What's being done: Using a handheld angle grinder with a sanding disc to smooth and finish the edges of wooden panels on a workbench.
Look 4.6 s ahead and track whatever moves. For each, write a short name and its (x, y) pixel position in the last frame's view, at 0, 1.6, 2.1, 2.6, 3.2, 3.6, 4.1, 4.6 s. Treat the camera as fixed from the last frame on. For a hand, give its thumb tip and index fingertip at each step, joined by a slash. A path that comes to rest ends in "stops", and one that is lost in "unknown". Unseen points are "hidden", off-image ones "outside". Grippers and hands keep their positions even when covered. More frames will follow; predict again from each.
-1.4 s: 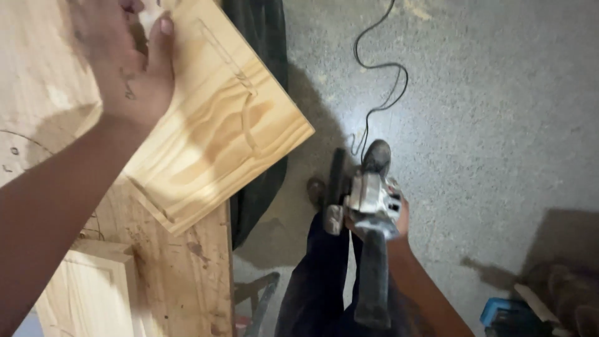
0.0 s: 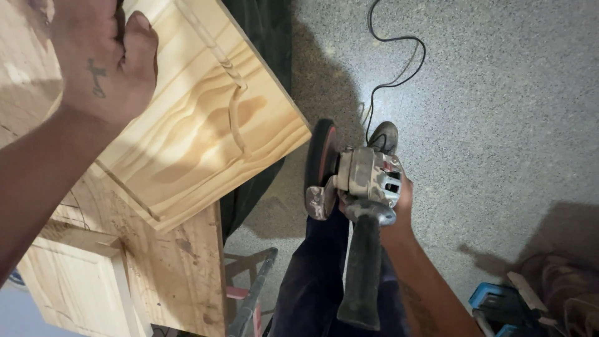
angle grinder with sanding disc: (363, 180) (344, 189) (320, 182) (322, 155) (340, 50) (346, 40) (314, 160) (315, 212)
pine panel with routed arch groove: (183, 101) hidden hidden (185, 28) outside outside (183, 12) (171, 36)
right hand: (372, 217)/(371, 208) (371, 167)/(351, 173) (320, 201)/(340, 156) (336, 183)/(337, 124) (341, 81)/(370, 3) (344, 25)/(347, 4) (328, 128)/(319, 123) (317, 214)/(316, 180)

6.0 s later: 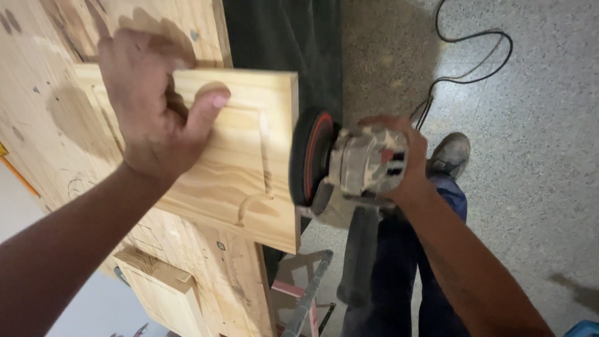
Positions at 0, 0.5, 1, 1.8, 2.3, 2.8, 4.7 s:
angle grinder with sanding disc: (361, 163) (342, 255) (344, 243) (384, 124) (366, 268) (381, 242) (361, 280)
pine panel with routed arch groove: (198, 150) (211, 157) (224, 164) (190, 154) hidden hidden (224, 141)
right hand: (371, 145)/(373, 126) (352, 234)/(347, 225) (345, 255)/(356, 204) (384, 135)/(402, 96) (366, 251)/(372, 241) (393, 228)/(394, 214) (381, 262)/(389, 252)

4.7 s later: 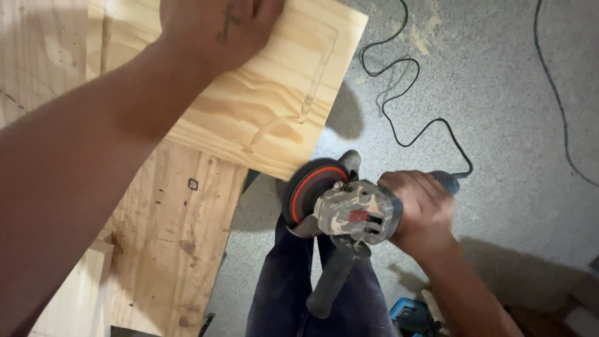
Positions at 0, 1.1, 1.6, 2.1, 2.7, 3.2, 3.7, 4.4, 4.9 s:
angle grinder with sanding disc: (354, 211) (383, 157) (340, 242) (372, 159) (376, 121) (322, 241) (316, 187) (363, 99) (285, 246)
pine panel with routed arch groove: (226, 70) hidden hidden (225, 67) (229, 54) (234, 52) (238, 50) (248, 26) (233, 60)
right hand: (377, 192)/(379, 186) (399, 133)/(412, 149) (357, 229)/(359, 211) (376, 143)/(381, 150) (409, 104)/(405, 106) (330, 222)/(330, 204) (327, 174)/(327, 163) (385, 97)/(383, 89) (299, 227)/(296, 228)

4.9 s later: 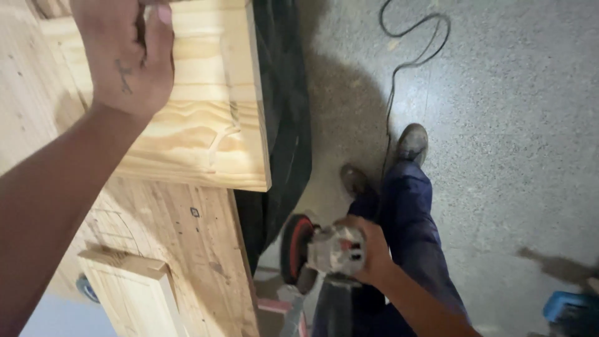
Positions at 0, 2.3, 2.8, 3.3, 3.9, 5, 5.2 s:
angle grinder with sanding disc: (332, 251) (331, 219) (327, 208) (318, 168) (305, 59) (328, 224) (329, 249)
pine panel with routed arch groove: (168, 95) hidden (185, 105) (195, 75) (167, 54) hidden hidden
right hand: (343, 228)/(341, 230) (337, 211)/(337, 188) (331, 211)/(329, 179) (321, 171)/(319, 138) (310, 66)/(324, 41) (333, 199)/(342, 193) (333, 200)/(328, 214)

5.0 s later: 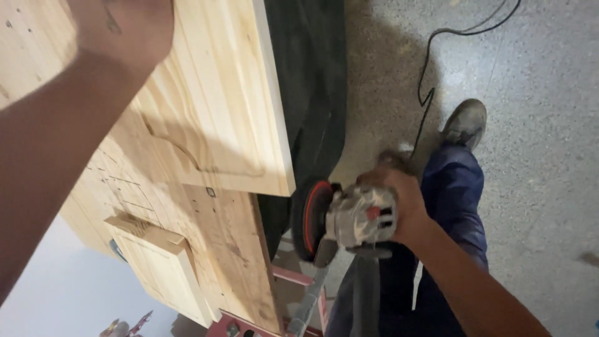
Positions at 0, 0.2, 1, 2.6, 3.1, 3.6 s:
angle grinder with sanding disc: (356, 219) (355, 241) (348, 144) (356, 244) (346, 203) (345, 84)
pine panel with routed arch groove: hidden hidden (185, 36) hidden hidden (167, 25)
right hand: (364, 191)/(374, 186) (364, 190)/(357, 204) (345, 153)/(358, 106) (360, 229)/(359, 216) (357, 178)/(354, 173) (346, 100)/(368, 55)

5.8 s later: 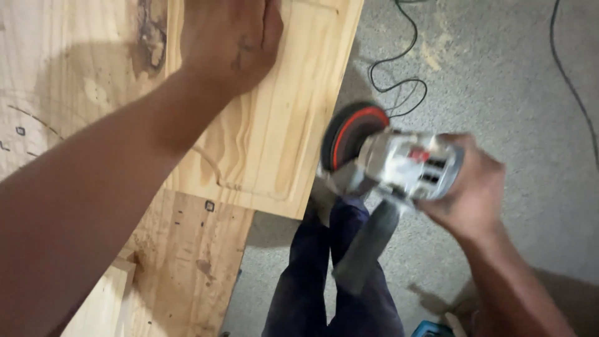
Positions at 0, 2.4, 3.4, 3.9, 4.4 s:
angle grinder with sanding disc: (399, 165) (404, 144) (370, 237) (361, 243) (418, 90)
left hand: outside/(259, 4) (268, 12)/outside unknown
right hand: (410, 172)/(434, 151) (406, 164)/(435, 139) (392, 225)/(405, 220) (383, 238)/(394, 225) (417, 103)/(458, 85)

